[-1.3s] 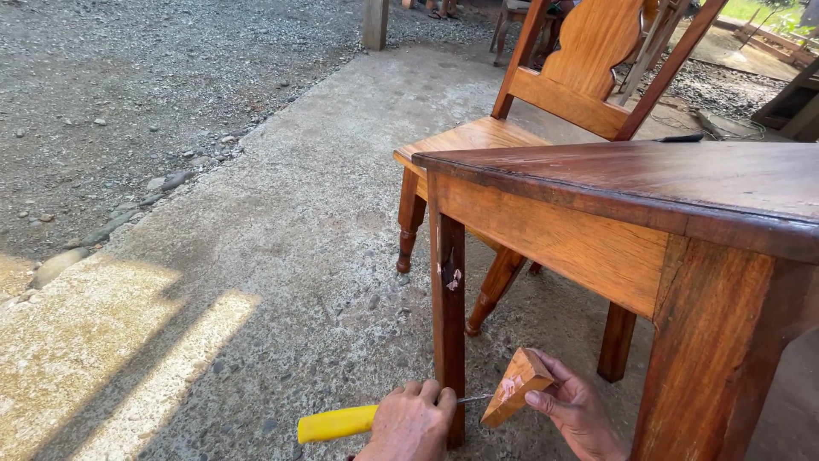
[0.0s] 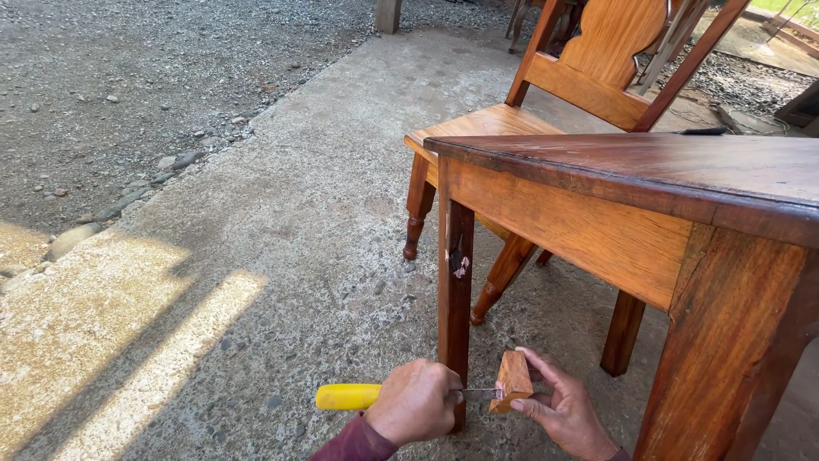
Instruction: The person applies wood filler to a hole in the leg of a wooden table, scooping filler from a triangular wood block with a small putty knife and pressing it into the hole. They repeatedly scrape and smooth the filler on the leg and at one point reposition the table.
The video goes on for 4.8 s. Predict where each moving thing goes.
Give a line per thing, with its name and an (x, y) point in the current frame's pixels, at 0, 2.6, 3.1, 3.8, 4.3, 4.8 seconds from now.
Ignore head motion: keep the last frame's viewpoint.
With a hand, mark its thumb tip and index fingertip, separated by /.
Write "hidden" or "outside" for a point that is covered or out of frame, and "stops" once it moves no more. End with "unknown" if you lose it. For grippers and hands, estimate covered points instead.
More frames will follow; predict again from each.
yellow-handled putty knife: (384, 397) (403, 312) (400, 324) (404, 376) (402, 386) (403, 392)
triangular wood block: (512, 382) hidden hidden (556, 372) (535, 372) (534, 373)
left hand: (450, 401)/(451, 404) (435, 302)/(444, 268) (433, 312)/(438, 276) (463, 383)/(477, 361) (460, 399)/(462, 384) (466, 400)/(465, 395)

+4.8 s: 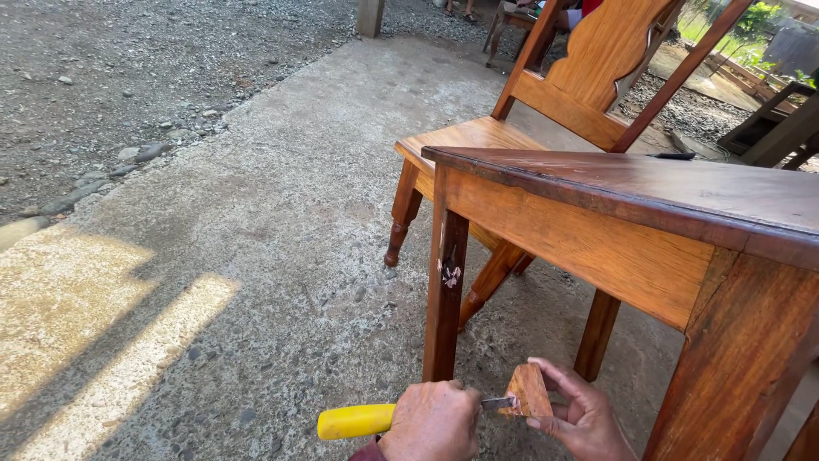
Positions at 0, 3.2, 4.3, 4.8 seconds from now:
yellow-handled putty knife: (397, 416) (402, 411) (444, 430) (416, 407)
triangular wood block: (526, 393) (571, 421) (560, 400) (641, 419)
left hand: (464, 423)/(461, 419) (436, 390)/(446, 364) (464, 414)/(473, 392) (435, 389)/(440, 369)
right hand: (531, 419)/(532, 358) (588, 442)/(583, 405) (577, 418)/(581, 379) unknown

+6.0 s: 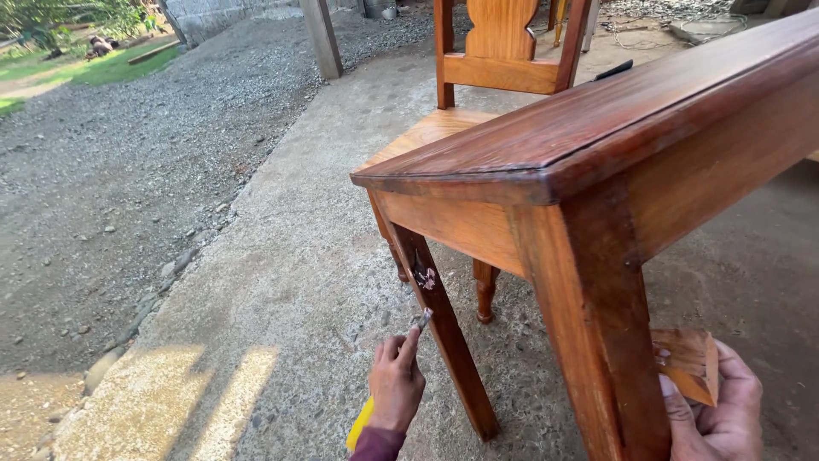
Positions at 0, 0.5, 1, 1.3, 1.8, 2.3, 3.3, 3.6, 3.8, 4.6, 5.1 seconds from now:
yellow-handled putty knife: (385, 384) (400, 349) (401, 346) (401, 345) (397, 354) (396, 346) (370, 334) (368, 334) (373, 336) (366, 343) (365, 329)
triangular wood block: (683, 362) (676, 365) (679, 365) (679, 367) (676, 365) (673, 365) (669, 363) (668, 364) (673, 364) (674, 367) (666, 368)
left hand: (412, 352)/(416, 330) (420, 328)/(424, 300) (424, 329)/(426, 298) (424, 326)/(427, 297) (419, 336)/(423, 306) (420, 329)/(424, 299) (395, 324)/(405, 297) (393, 320)/(404, 294) (397, 321)/(405, 293) (393, 324)/(397, 294) (393, 316)/(400, 288)
right hand: (668, 370)/(697, 341) (660, 373)/(692, 339) (664, 372)/(706, 342) (663, 374)/(708, 345) (660, 372)/(704, 341) (658, 374)/(700, 342) (655, 373)/(696, 344) (655, 374)/(694, 343) (659, 373)/(701, 343) (655, 375)/(699, 344) (649, 376)/(689, 345)

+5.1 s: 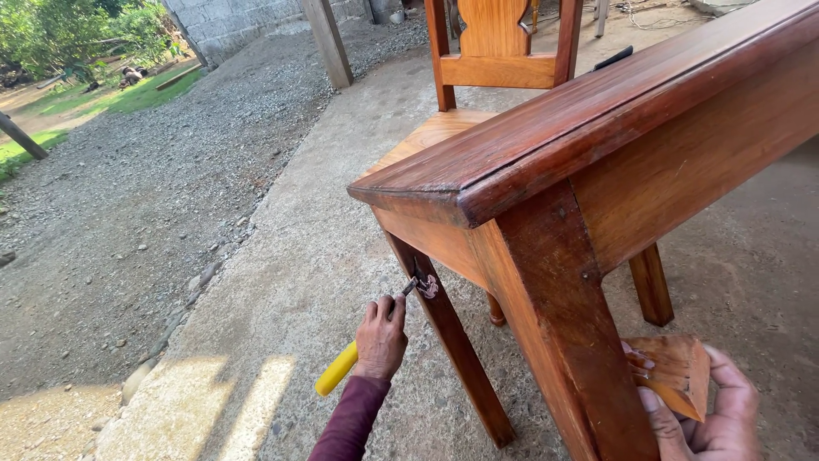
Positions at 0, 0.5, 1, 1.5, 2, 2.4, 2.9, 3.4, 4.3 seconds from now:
yellow-handled putty knife: (366, 337) (352, 352) (365, 344) (376, 348) (376, 341) (379, 345) (375, 336) (373, 327) (366, 329)
left hand: (394, 323)/(399, 294) (381, 335)/(385, 305) (394, 328)/(398, 299) (400, 333)/(406, 305) (400, 329)/(408, 299) (404, 339)/(415, 308) (402, 325)/(416, 301) (400, 321)/(415, 292) (399, 317)/(404, 287)

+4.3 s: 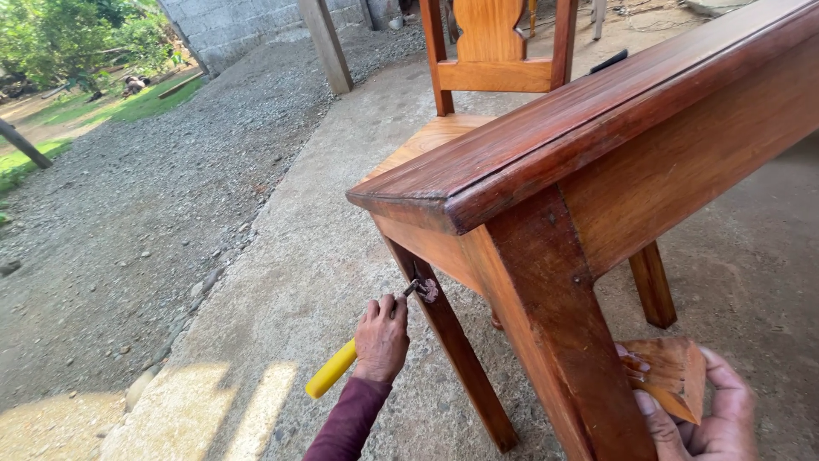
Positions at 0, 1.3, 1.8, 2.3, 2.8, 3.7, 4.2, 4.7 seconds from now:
yellow-handled putty knife: (363, 338) (393, 360) (398, 360) (393, 358) (389, 370) (373, 359) (369, 361) (366, 397)
triangular wood block: (665, 375) (661, 377) (660, 372) (658, 375) (656, 372) (660, 370) (667, 370) (706, 365)
left hand: (397, 325)/(400, 296) (418, 347)/(417, 306) (427, 343)/(420, 307) (418, 341)/(414, 306) (408, 353)/(407, 317) (393, 340)/(397, 306) (389, 345)/(397, 314) (384, 371)/(388, 352)
right hand: (647, 386)/(689, 349) (643, 386)/(686, 350) (642, 384)/(692, 348) (641, 385)/(678, 347) (639, 382)/(675, 346) (642, 379)/(662, 344) (651, 380)/(670, 344) (646, 358)/(668, 330)

